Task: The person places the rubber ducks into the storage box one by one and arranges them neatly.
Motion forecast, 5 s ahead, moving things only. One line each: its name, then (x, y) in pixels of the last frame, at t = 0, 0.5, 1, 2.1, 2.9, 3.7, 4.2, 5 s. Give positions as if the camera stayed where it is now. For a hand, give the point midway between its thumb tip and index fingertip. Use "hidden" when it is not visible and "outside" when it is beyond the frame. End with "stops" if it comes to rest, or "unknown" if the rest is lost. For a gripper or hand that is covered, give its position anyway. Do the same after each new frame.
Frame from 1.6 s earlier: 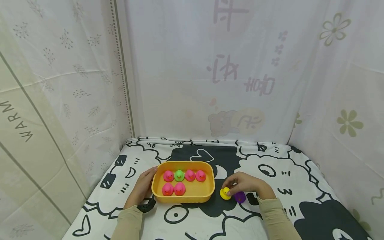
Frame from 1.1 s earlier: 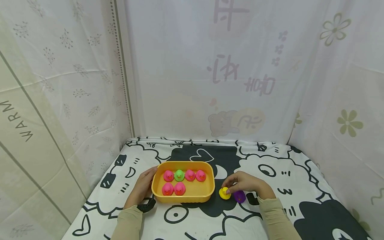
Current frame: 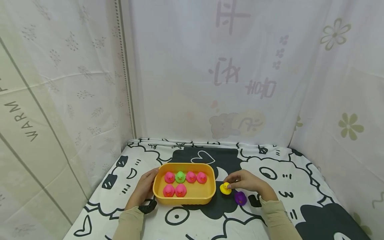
yellow rubber duck: (226, 188) (225, 181) (217, 174) (194, 190) stops
right hand: (222, 187) (222, 180) (213, 173) (188, 189) (186, 192) (189, 188) (193, 186) (209, 181)

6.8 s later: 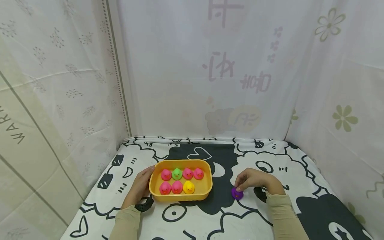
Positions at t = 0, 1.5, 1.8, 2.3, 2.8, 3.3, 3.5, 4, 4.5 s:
purple rubber duck: (237, 193) (235, 187) (235, 186) (235, 186) (232, 185) (228, 179) (223, 177) (205, 177) (200, 184)
right hand: (233, 191) (229, 185) (229, 184) (230, 183) (228, 182) (224, 177) (218, 174) (201, 176) (194, 182)

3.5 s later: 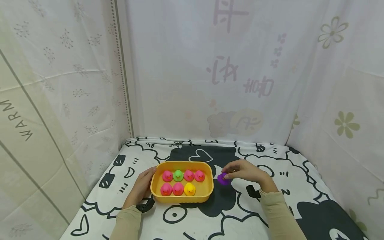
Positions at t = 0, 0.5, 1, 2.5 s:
purple rubber duck: (224, 179) (207, 178) (202, 185) (200, 189)
right hand: (220, 176) (202, 177) (196, 184) (195, 189)

